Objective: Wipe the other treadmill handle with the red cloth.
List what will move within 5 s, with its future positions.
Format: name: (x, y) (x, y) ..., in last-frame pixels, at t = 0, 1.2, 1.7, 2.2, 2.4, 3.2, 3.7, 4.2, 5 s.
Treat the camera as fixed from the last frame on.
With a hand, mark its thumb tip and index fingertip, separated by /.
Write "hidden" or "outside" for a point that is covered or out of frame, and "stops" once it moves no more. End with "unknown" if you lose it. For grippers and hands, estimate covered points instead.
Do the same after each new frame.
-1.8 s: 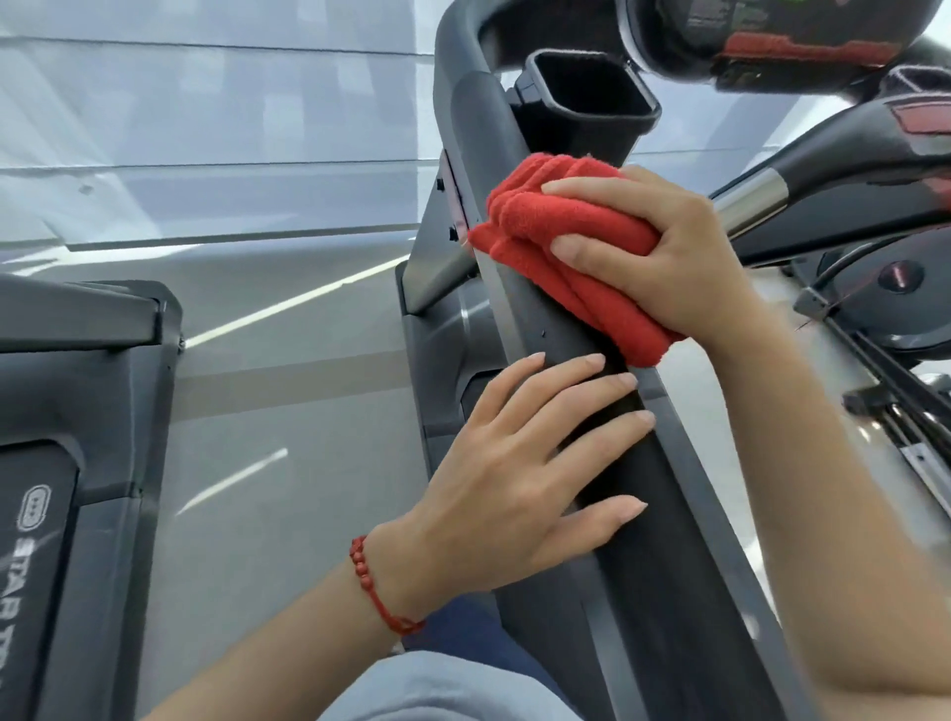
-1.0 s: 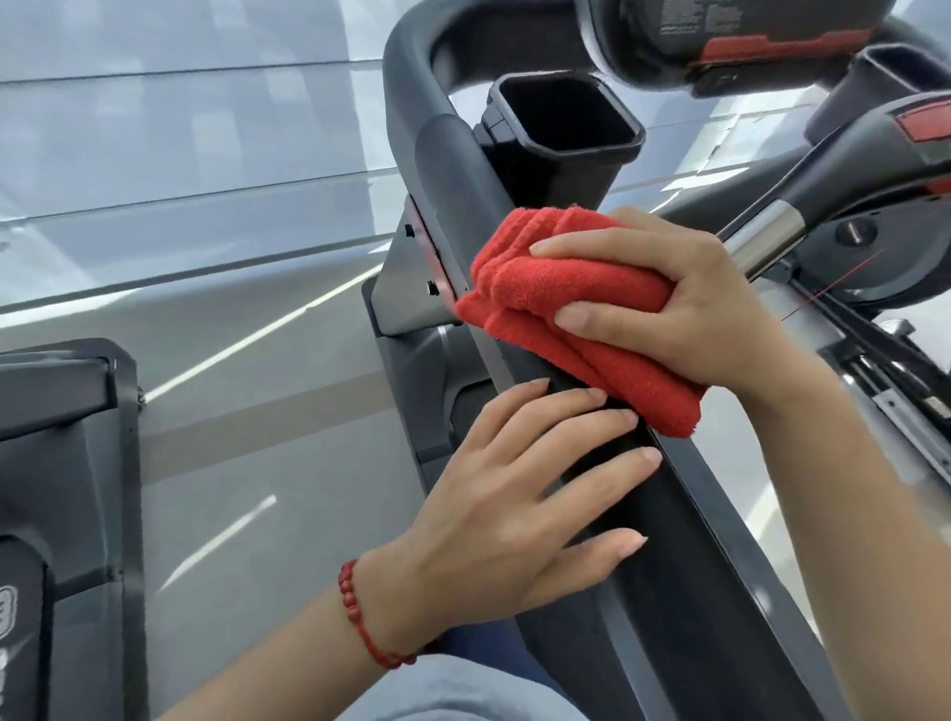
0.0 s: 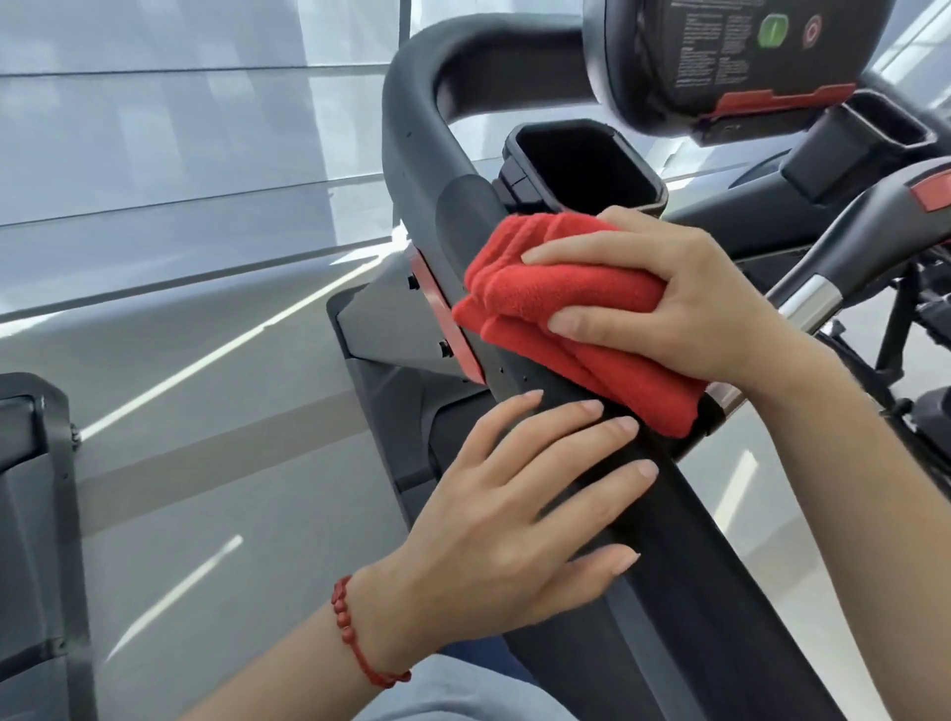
red cloth: (582, 315) (564, 182) (568, 198) (617, 206) (663, 195) (673, 176) (673, 193) (613, 169) (311, 511)
left hand: (632, 504)/(634, 444) (530, 289)/(531, 249) (526, 244)/(521, 225) (541, 210)/(532, 212) (548, 209)/(537, 213) (548, 209)/(547, 216) (538, 209)/(537, 218) (493, 249)/(500, 220) (239, 441)/(289, 388)
right hand: (541, 316)/(522, 251) (526, 137)/(533, 105) (533, 164)/(539, 129) (597, 182)/(604, 143) (638, 167)/(647, 139) (632, 133)/(634, 108) (641, 151)/(648, 124) (587, 136)/(596, 85) (282, 453)/(361, 388)

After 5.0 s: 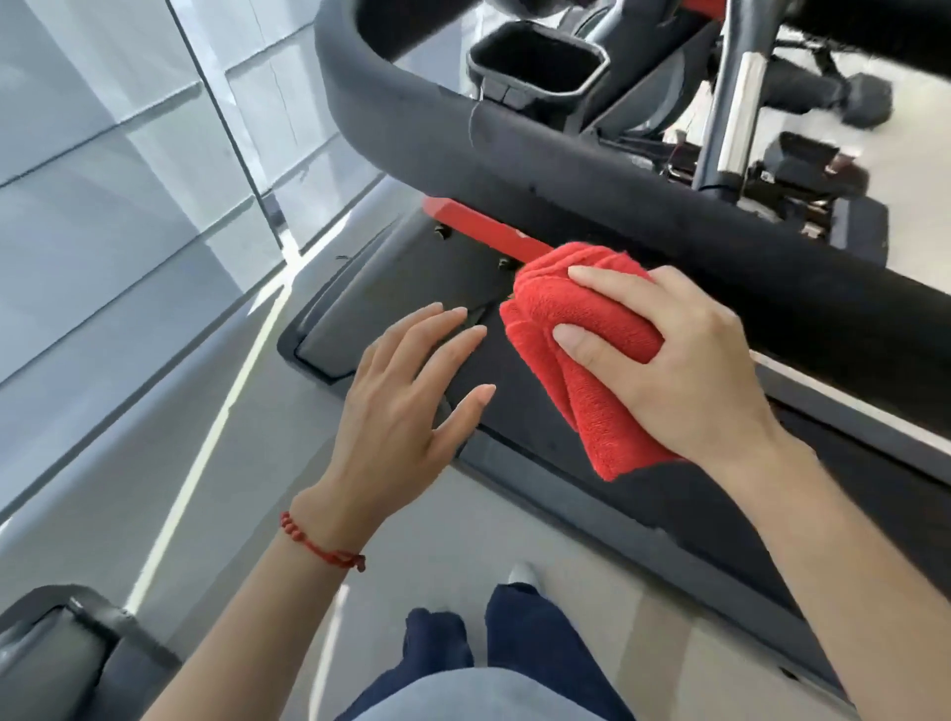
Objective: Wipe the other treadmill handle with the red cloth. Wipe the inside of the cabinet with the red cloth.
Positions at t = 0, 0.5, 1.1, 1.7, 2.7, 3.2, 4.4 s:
red cloth: (597, 357) (744, 588) outside outside outside outside hidden
left hand: (485, 373)/(473, 329) (664, 560)/(641, 505) outside/(903, 720) outside outside outside outside
right hand: (559, 332)/(566, 269) (723, 555)/(750, 502) outside outside outside outside unknown

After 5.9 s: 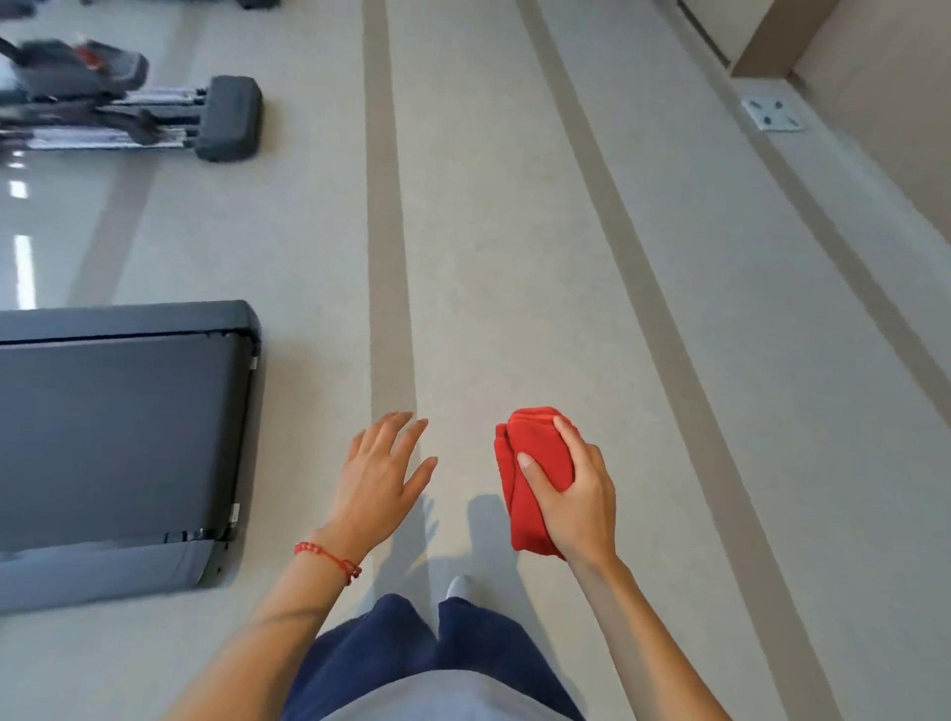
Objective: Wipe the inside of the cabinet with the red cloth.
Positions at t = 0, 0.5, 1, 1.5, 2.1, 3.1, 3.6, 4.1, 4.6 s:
red cloth: (536, 479) (487, 377) (446, 220) (444, 122) (431, 39) outside outside outside outside
left hand: (433, 453)/(419, 434) (397, 360)/(380, 361) (368, 193)/(358, 212) (381, 99)/(372, 124) (375, 18)/(368, 46) outside outside outside outside
right hand: (525, 451)/(556, 412) (474, 354)/(495, 321) (435, 200)/(457, 183) (434, 106)/(451, 94) (423, 26)/(436, 18) outside outside outside outside

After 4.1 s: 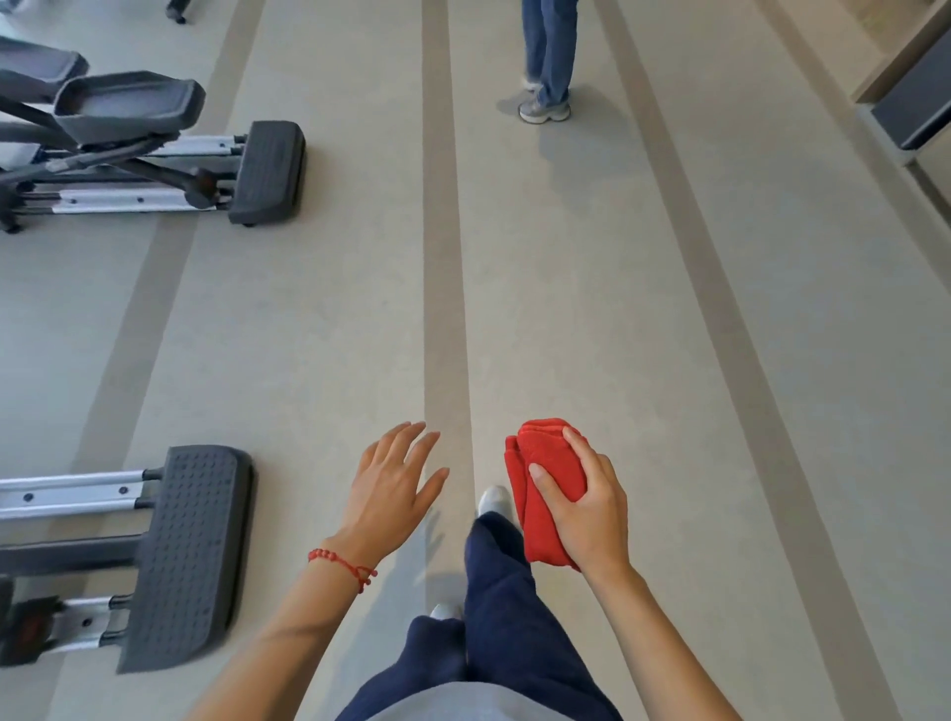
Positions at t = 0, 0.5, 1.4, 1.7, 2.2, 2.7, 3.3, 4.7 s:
red cloth: (545, 489) (582, 292) (628, 175) (669, 191) (805, 167) (895, 128) outside outside
left hand: (447, 456)/(432, 448) (508, 264)/(491, 264) (599, 122)/(587, 144) (652, 136)/(637, 159) (788, 113)/(764, 136) (878, 73)/(848, 101) outside/(949, 66) outside
right hand: (536, 463)/(566, 423) (576, 267)/(599, 248) (636, 155)/(669, 165) (681, 175)/(715, 187) (818, 152)/(852, 162) (908, 114)/(942, 122) outside outside

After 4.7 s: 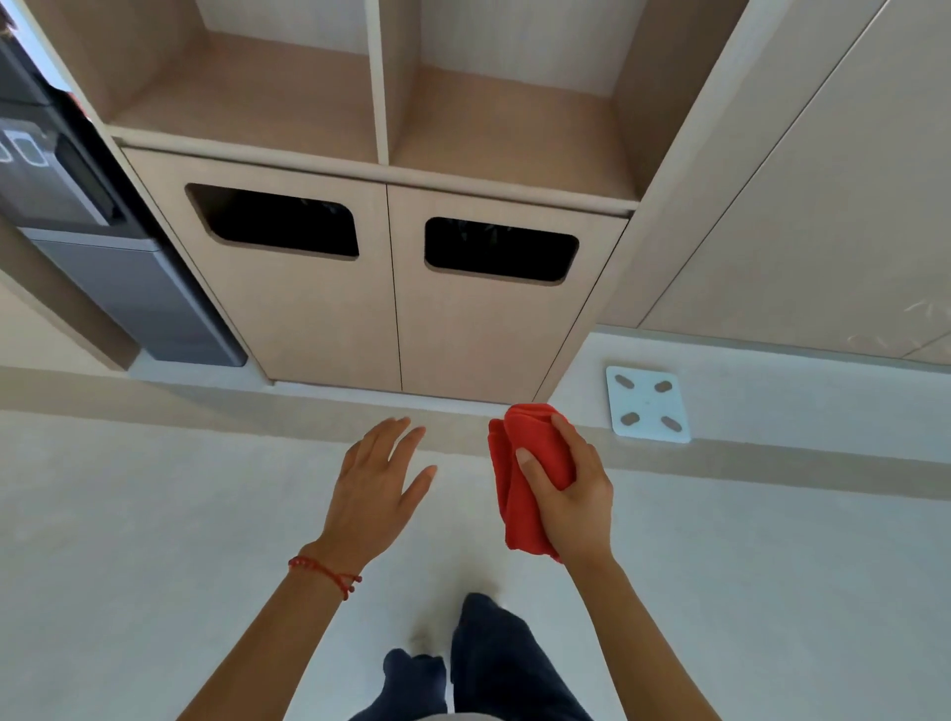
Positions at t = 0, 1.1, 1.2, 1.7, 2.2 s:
red cloth: (532, 477) (534, 197) (533, 185) (543, 157) (542, 162)
left hand: (434, 450)/(416, 439) (476, 183)/(463, 199) (478, 174)/(465, 185) (490, 153)/(475, 171) (492, 152)/(478, 166)
right hand: (526, 451)/(556, 412) (530, 175)/(551, 158) (528, 162)/(550, 146) (534, 137)/(554, 124) (533, 133)/(550, 127)

